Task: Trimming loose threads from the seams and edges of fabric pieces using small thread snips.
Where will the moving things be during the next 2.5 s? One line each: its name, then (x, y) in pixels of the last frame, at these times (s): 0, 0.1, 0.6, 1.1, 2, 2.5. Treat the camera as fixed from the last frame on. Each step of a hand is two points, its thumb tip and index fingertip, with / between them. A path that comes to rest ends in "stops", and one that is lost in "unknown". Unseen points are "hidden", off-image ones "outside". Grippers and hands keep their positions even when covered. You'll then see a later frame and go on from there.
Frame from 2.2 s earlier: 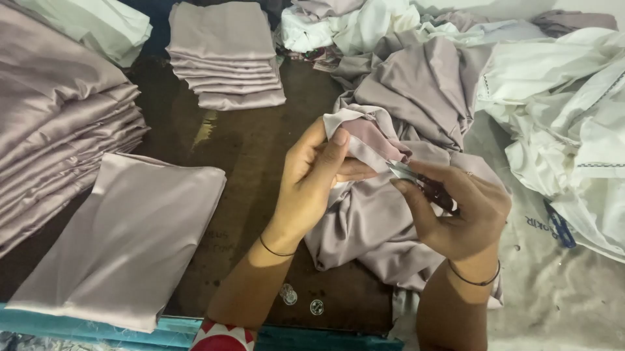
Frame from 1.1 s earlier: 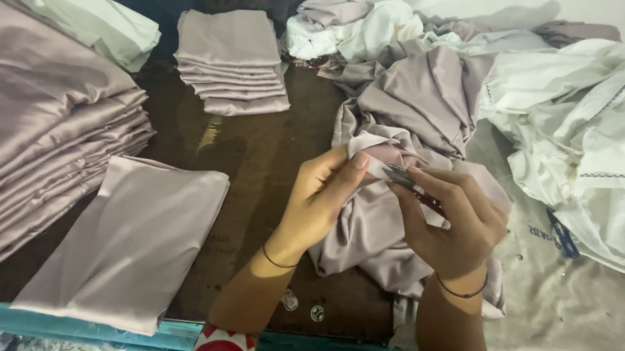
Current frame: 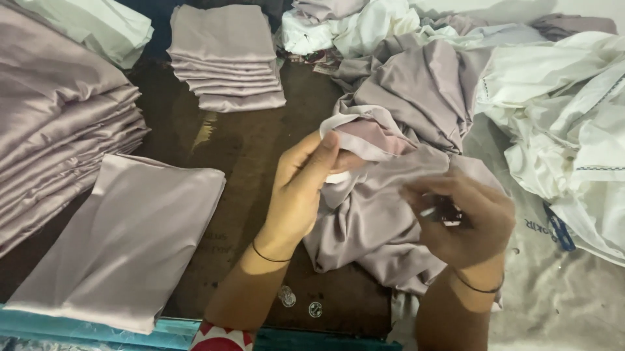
mauve satin fabric piece: (381, 200) (381, 200) (377, 208) (383, 203) (387, 213) (391, 209)
small dark thread snips: (441, 209) (441, 207) (428, 204) (455, 203) (449, 174) (461, 160)
left hand: (333, 138)/(361, 132) (329, 137)/(346, 165) (362, 140)/(383, 157) (339, 142)/(356, 161) (358, 162)/(353, 185) (382, 164)/(390, 171)
right hand: (407, 193)/(408, 190) (405, 198)/(408, 187) (391, 176)/(396, 181) (419, 202)/(420, 185) (432, 179)/(432, 195) (448, 153)/(429, 179)

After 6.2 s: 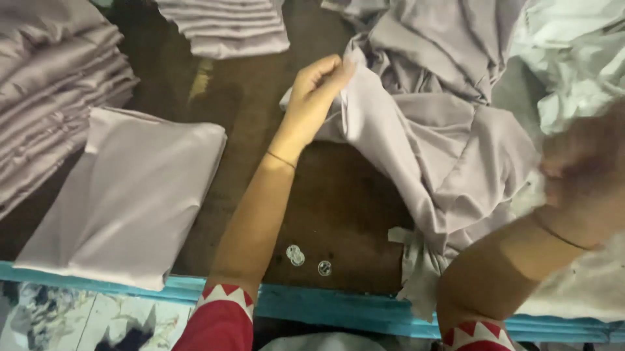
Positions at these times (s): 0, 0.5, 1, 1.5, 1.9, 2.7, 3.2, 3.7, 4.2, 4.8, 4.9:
mauve satin fabric piece: (435, 156) (417, 167) (423, 160) (450, 150) (431, 148) (418, 153) (410, 160) (421, 158) (428, 155) (437, 157) (437, 156)
small dark thread snips: hidden (443, 81) (444, 85) (537, 79) (482, 74) (457, 88) (446, 101) (465, 99) (492, 97) (555, 84) (561, 88)
left hand: (352, 66)/(328, 88) (401, 117)/(380, 124) (403, 101)/(396, 52) (420, 152)/(422, 127) (404, 92)/(406, 97) (393, 104)/(392, 115) (386, 114)/(387, 112) (391, 118)/(391, 121) (385, 133)/(380, 128) (392, 120)/(389, 116) (390, 117)/(389, 114)
right hand: (546, 125)/(556, 117) (409, 85)/(405, 91) (409, 95)/(410, 87) (514, 80)/(508, 78) (449, 78)/(445, 75) (433, 83)/(438, 107) (419, 110)/(416, 117) (444, 101)/(453, 123) (461, 106)/(456, 100) (519, 86)/(511, 78) (519, 90)/(511, 81)

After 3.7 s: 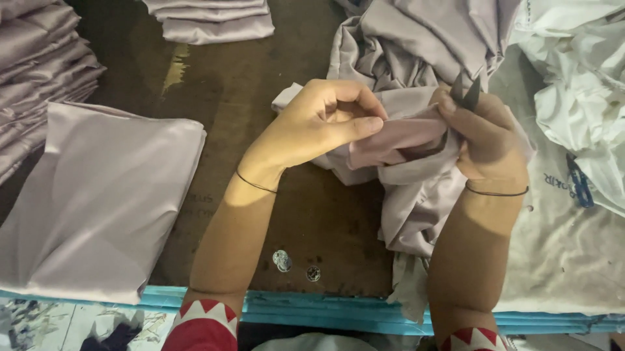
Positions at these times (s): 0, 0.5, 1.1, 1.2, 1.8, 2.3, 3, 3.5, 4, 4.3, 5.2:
mauve satin fabric piece: (415, 166) (422, 161) (433, 167) (432, 165) (405, 175) (401, 188) (406, 193) (421, 191) (456, 166) (443, 163) (417, 194)
small dark thread snips: (464, 99) (494, 99) (566, 88) (572, 93) (467, 150) (435, 141) (438, 140) (521, 142) outside outside (570, 88)
left hand: (383, 123)/(382, 125) (376, 135)/(371, 130) (384, 126)/(381, 122) (382, 123)/(381, 119) (386, 112)/(392, 107) (390, 122)/(399, 113) (391, 124)/(397, 123) (402, 161)/(379, 158) (365, 104)/(364, 94) (343, 97)/(348, 82) (355, 132)/(368, 115)
right hand: (441, 101)/(449, 126) (459, 107)/(454, 101) (525, 88)/(517, 79) (525, 93)/(517, 82) (442, 123)/(431, 81) (405, 138)/(420, 113) (411, 138)/(419, 118) (464, 115)/(463, 119) outside outside (561, 97)/(617, 23)

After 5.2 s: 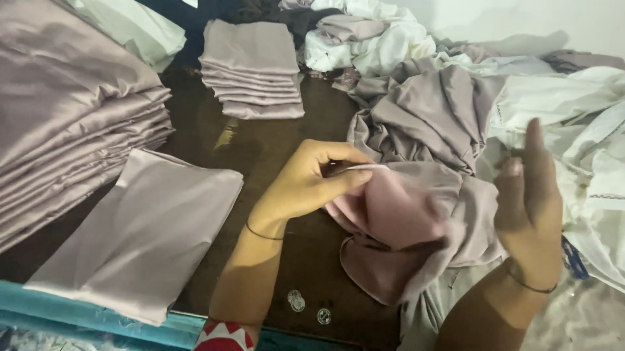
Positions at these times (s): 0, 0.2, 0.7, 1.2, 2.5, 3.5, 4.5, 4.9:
mauve satin fabric piece: (415, 224) (397, 235) (390, 239) (402, 236) (399, 239) (398, 238) (399, 238) (379, 234)
small dark thread snips: (518, 161) (474, 176) (447, 204) (421, 202) (424, 208) (421, 209) (447, 202) (406, 193)
left hand: (370, 177)/(379, 168) (387, 189)/(399, 178) (374, 185)/(390, 174) (383, 198)/(400, 189) (387, 212)/(414, 194) (389, 214)/(420, 196) (390, 177)/(403, 173) (377, 159)/(390, 150)
right hand: (512, 166)/(537, 123) (480, 191)/(479, 148) (424, 202)/(438, 186) (414, 208)/(421, 192) (425, 207)/(432, 203) (432, 209)/(430, 209) (412, 212)/(407, 202) (370, 207)/(375, 198)

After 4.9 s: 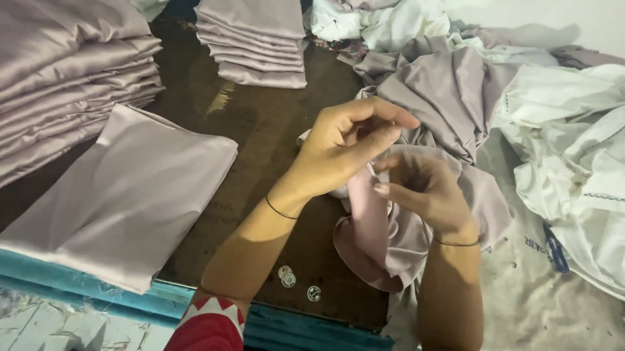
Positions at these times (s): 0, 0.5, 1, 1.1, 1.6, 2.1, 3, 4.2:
mauve satin fabric piece: (391, 214) (416, 220) (414, 218) (415, 212) (420, 213) (425, 217) stops
small dark thread snips: (415, 175) (514, 195) (503, 189) (487, 186) (480, 199) (471, 195) (460, 187) (461, 188)
left hand: (398, 134)/(412, 126) (403, 171)/(390, 178) (416, 161)/(400, 171) (415, 151)/(394, 165) (411, 155)/(380, 165) (409, 160)/(385, 169) (416, 164)/(388, 174) (419, 168)/(399, 180)
right hand: (376, 187)/(382, 178) (464, 190)/(472, 185) (456, 174)/(459, 175) (463, 173)/(477, 139) (461, 197)/(489, 178) (457, 194)/(479, 181) (464, 191)/(469, 183) (466, 191)/(475, 186)

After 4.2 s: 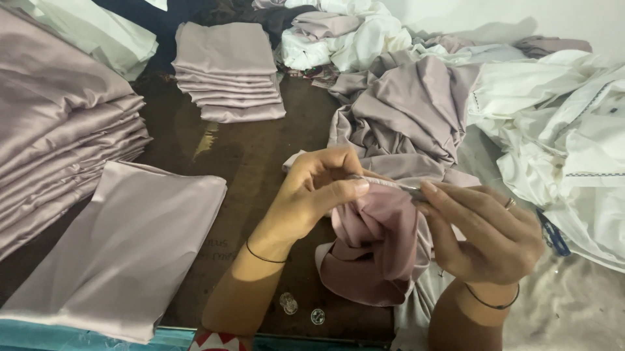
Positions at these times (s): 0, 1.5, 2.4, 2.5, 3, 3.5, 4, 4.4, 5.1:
mauve satin fabric piece: (386, 229) (389, 228) (391, 229) (394, 228) (390, 228) (387, 228) (382, 226) (379, 229) (397, 220)
small dark thread snips: (420, 194) (428, 195) (476, 186) (480, 178) (506, 177) (454, 212) (527, 185) (442, 191) (561, 175)
left hand: (369, 184)/(356, 197) (365, 175)/(358, 184) (356, 163)/(354, 168) (356, 162)/(355, 167) (343, 156)/(343, 163) (350, 159)/(347, 167) (336, 147)/(336, 154) (365, 159)/(363, 172) (372, 187)/(366, 179)
right hand: (426, 196)/(430, 190) (432, 200)/(440, 193) (432, 189)/(440, 187) (439, 177)/(445, 178) (454, 161)/(452, 153) (405, 185)/(405, 185) (487, 158)/(493, 207) (399, 193)/(395, 184) (506, 157)/(514, 167)

